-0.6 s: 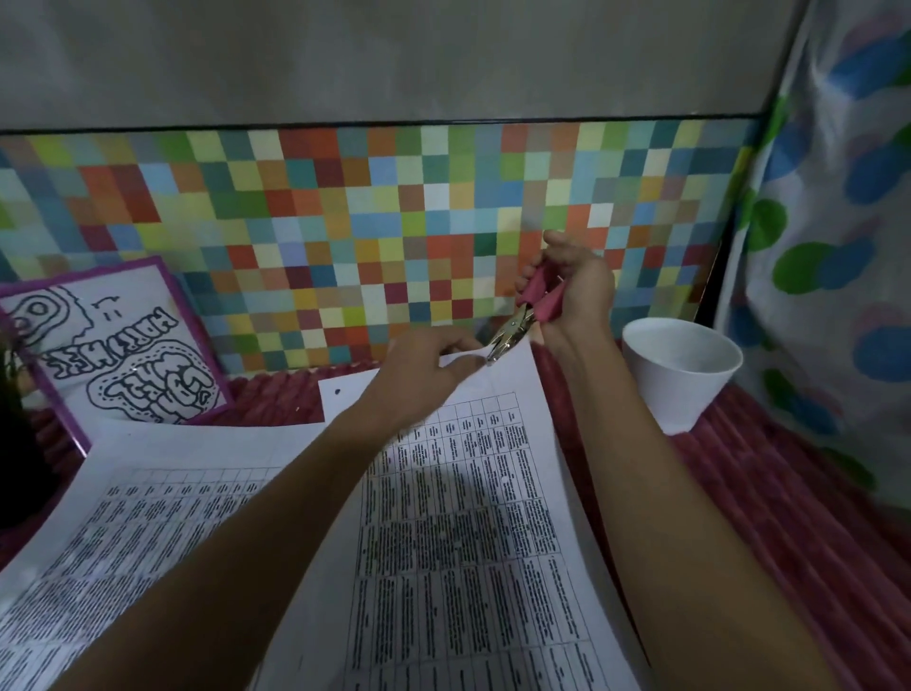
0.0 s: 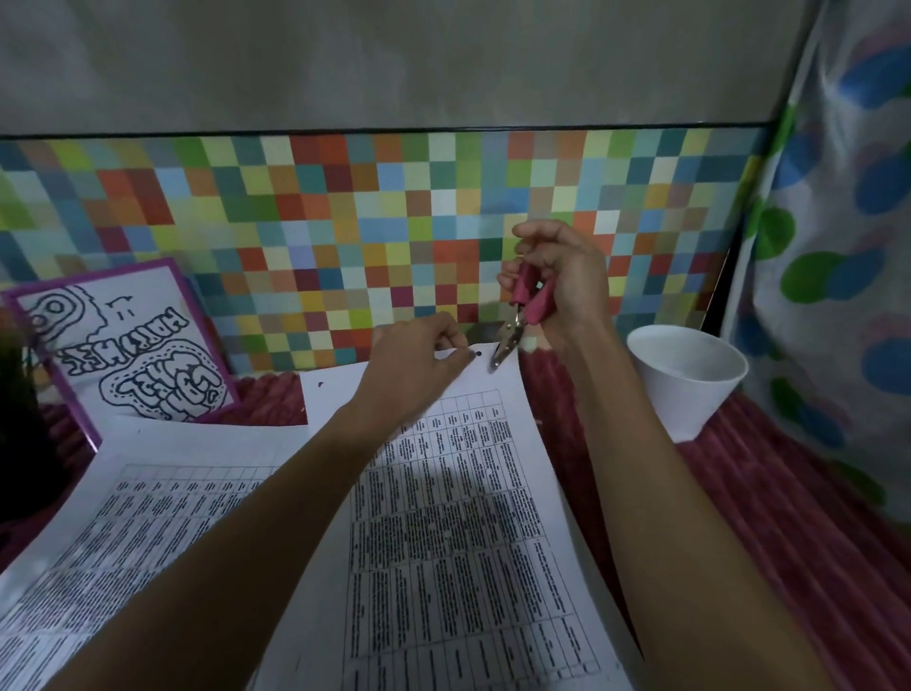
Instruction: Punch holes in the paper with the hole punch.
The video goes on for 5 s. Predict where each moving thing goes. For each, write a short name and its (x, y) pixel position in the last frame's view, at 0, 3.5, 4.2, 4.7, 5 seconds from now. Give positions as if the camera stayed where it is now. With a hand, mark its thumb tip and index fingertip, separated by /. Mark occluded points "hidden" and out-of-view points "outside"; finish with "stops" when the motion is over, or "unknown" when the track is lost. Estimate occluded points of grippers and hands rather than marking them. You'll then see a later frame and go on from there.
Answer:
printed paper sheet: (444, 524) (97, 589) stops

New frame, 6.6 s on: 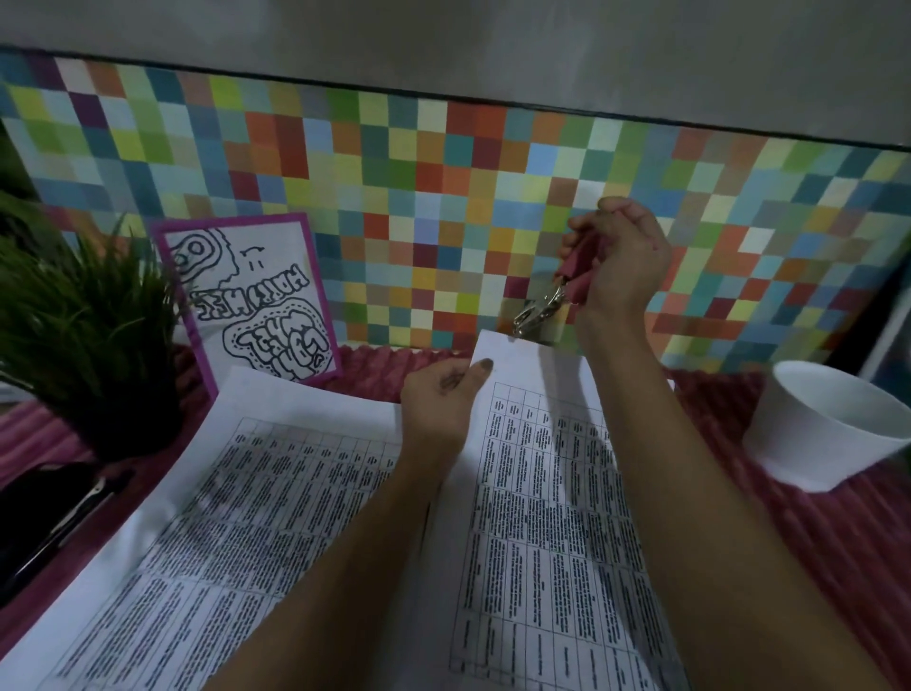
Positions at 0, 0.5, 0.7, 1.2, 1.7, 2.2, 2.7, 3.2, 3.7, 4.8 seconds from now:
pink-handled hole punch: (559, 291) (542, 298) (540, 304) (546, 306) (565, 319) (627, 329) (630, 325) (625, 330) (665, 343) (693, 352)
printed paper sheet: (552, 513) (549, 519) (550, 521) (547, 519) (545, 531) (546, 530) (549, 527) (547, 537) (534, 541) (531, 540)
left hand: (486, 362)/(491, 377) (487, 366)/(494, 373) (486, 364)/(494, 366) (488, 363)/(497, 372) (497, 364)/(505, 375) (479, 353)/(485, 378) (479, 351)/(486, 372) (518, 383)/(516, 373) (506, 381)/(514, 384) (503, 380)/(507, 381)
right hand: (590, 226)/(597, 213) (569, 232)/(566, 222) (568, 229)/(562, 225) (573, 235)/(569, 231) (584, 283)/(585, 247) (663, 273)/(656, 261) (671, 269)/(667, 261) (653, 275)/(654, 260) (693, 304)/(681, 265) (732, 302)/(733, 291)

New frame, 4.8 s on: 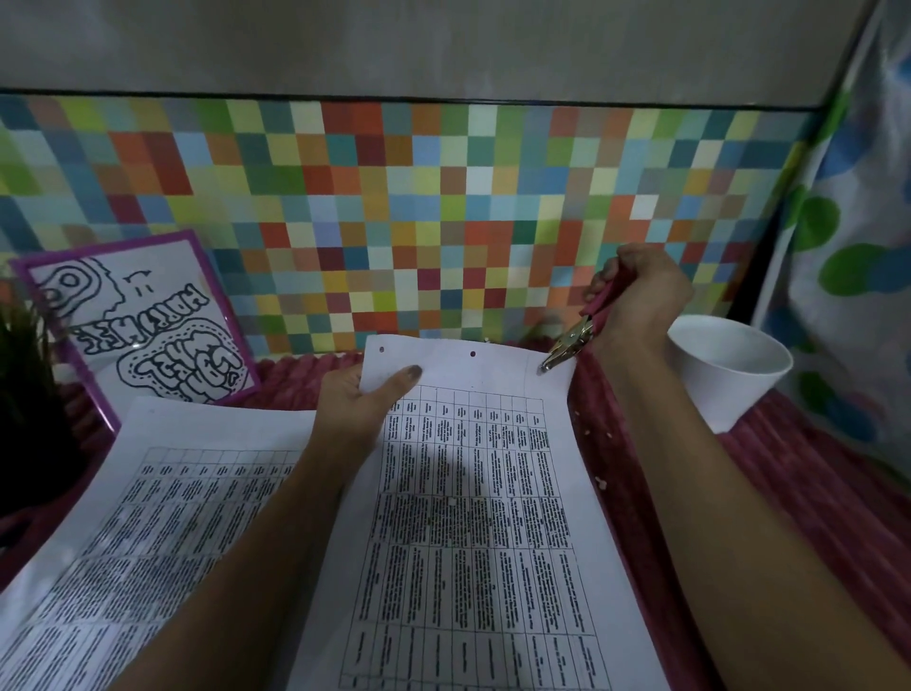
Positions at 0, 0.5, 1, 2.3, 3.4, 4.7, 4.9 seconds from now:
pink-handled hole punch: (588, 321) (582, 313) (592, 302) (662, 144) hidden hidden hidden
printed paper sheet: (467, 521) (473, 533) (478, 532) (423, 229) (172, 586) (164, 582) (164, 582)
left hand: (411, 372)/(418, 372) (531, 357)/(535, 357) (540, 348)/(546, 355) (272, 418)/(240, 390) outside (373, 393)/(379, 388) (383, 386)/(379, 390)
right hand: (614, 268)/(612, 258) (603, 259)/(606, 254) (612, 262)/(600, 234) outside (330, 417)/(330, 419) (467, 384)/(477, 374) (464, 383)/(472, 373)

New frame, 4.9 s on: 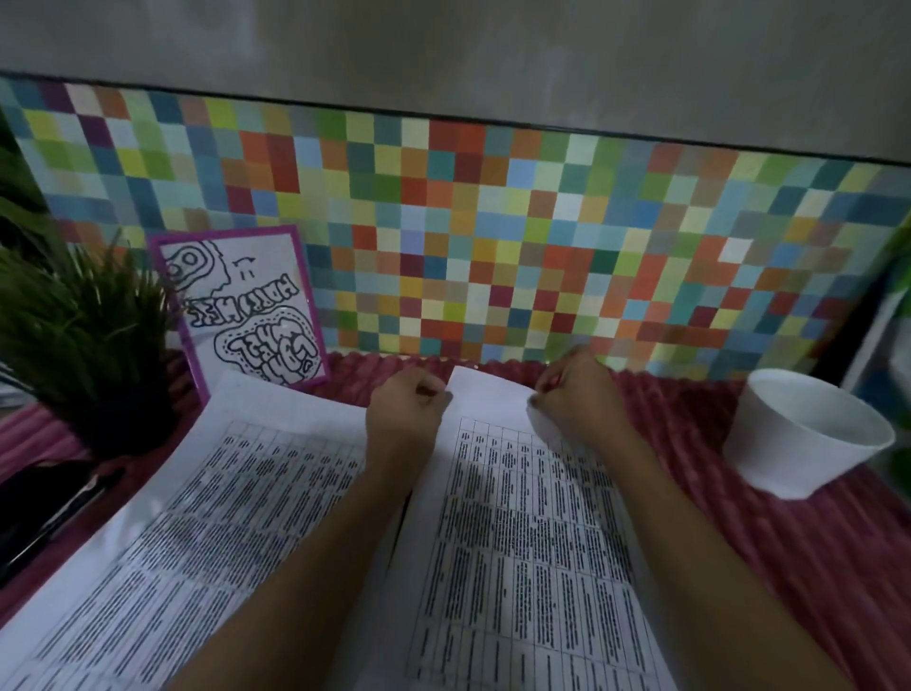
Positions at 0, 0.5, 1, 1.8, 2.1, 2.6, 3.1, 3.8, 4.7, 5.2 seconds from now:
pink-handled hole punch: hidden hidden hidden (569, 411) (560, 389) (544, 351) (528, 313) (521, 321) (560, 337) (600, 341)
left hand: (447, 395)/(443, 398) (463, 382)/(456, 364) (461, 379)/(462, 372) (477, 378)/(477, 391) (468, 374)/(473, 386) (461, 380)/(474, 379) (463, 377)/(469, 394) (465, 378)/(474, 395) (467, 377)/(467, 406) (465, 376)/(479, 392)
right hand: (524, 404)/(533, 395) (537, 390)/(532, 389) (475, 380)/(487, 360) (488, 369)/(498, 361) (473, 353)/(480, 348) (468, 357)/(474, 348) (555, 246)/(554, 247) (548, 247)/(542, 252) (582, 301)/(585, 271) (631, 285)/(626, 278)

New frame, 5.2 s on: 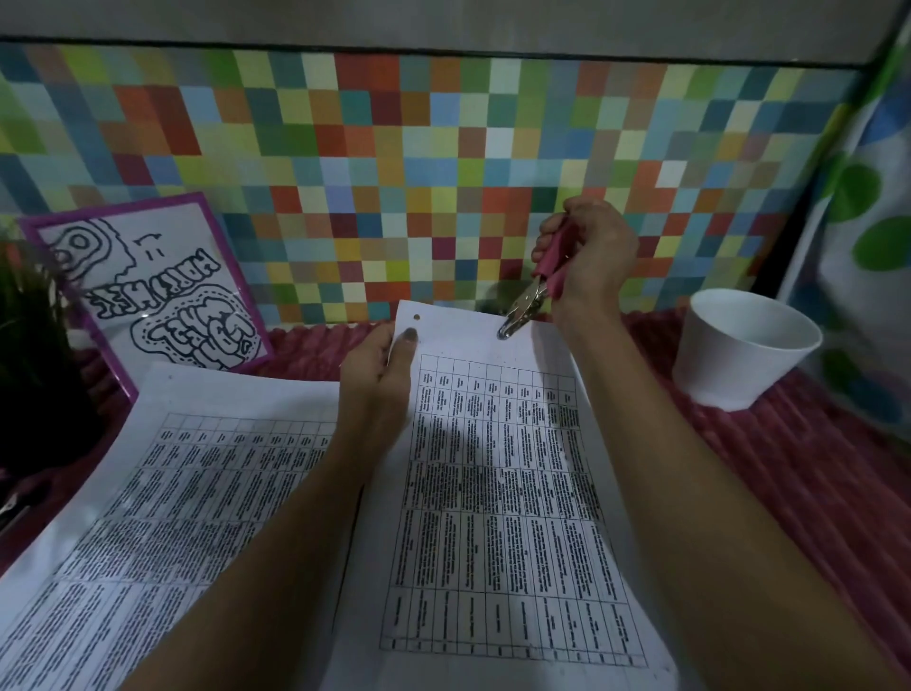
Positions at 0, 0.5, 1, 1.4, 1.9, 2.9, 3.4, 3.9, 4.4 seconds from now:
pink-handled hole punch: (544, 281) (544, 286) (541, 296) (592, 289) (601, 286) (600, 281) (599, 277) (593, 270) (606, 272)
left hand: (410, 335)/(426, 348) (422, 337)/(430, 329) (432, 341)/(417, 380) (413, 341)/(413, 369) (416, 337)/(409, 367) (539, 325)/(537, 331) (547, 310)/(540, 319) (545, 309)/(536, 324) (537, 309)/(519, 328)
right hand: (568, 219)/(562, 212) (572, 219)/(567, 218) (558, 257)/(543, 221) (615, 240)/(602, 216) (633, 227)/(622, 216) (624, 217)/(619, 205) (621, 236)/(614, 199) (614, 233)/(606, 189) (612, 216)/(602, 167)

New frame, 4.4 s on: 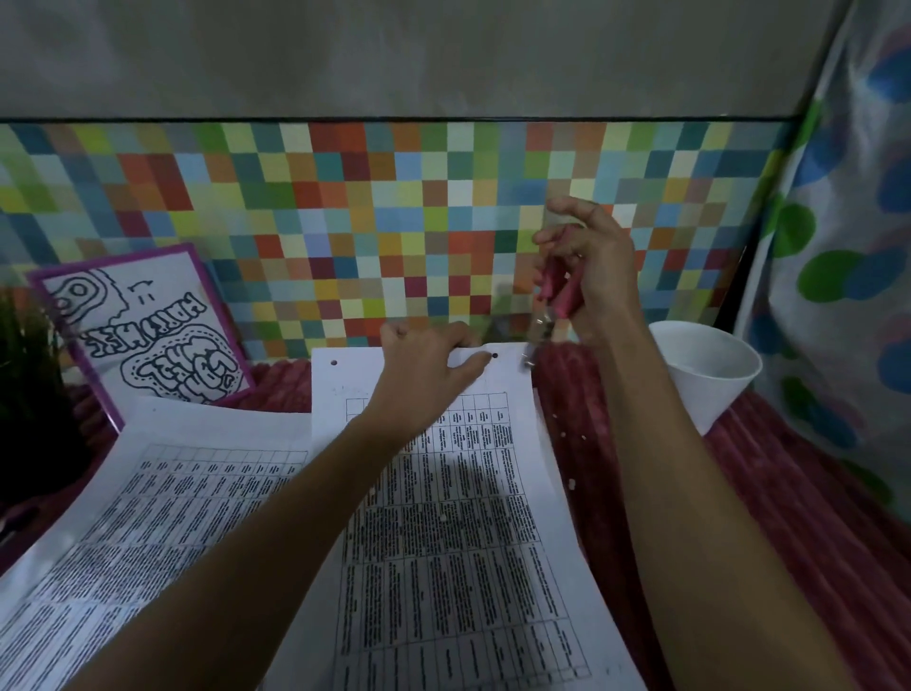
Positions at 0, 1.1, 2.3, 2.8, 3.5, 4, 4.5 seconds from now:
pink-handled hole punch: (551, 309) (678, 141) hidden hidden hidden (413, 335) (414, 340)
printed paper sheet: (441, 524) (449, 294) (124, 589) (131, 571) stops
printed paper sheet: hidden (441, 521) (441, 521) (441, 521) (451, 533) (436, 539) (439, 535)
left hand: (489, 344)/(474, 362) (345, 409)/(343, 400) outside (60, 617)/(77, 527) (378, 401)/(361, 416) (379, 392)/(379, 387) (375, 386)/(371, 396)
right hand: (552, 258)/(541, 216) (593, 48)/(606, 59) (335, 408)/(333, 414) (443, 385)/(457, 382) (460, 388)/(467, 372) (412, 275)/(412, 275) (414, 272)/(410, 277)

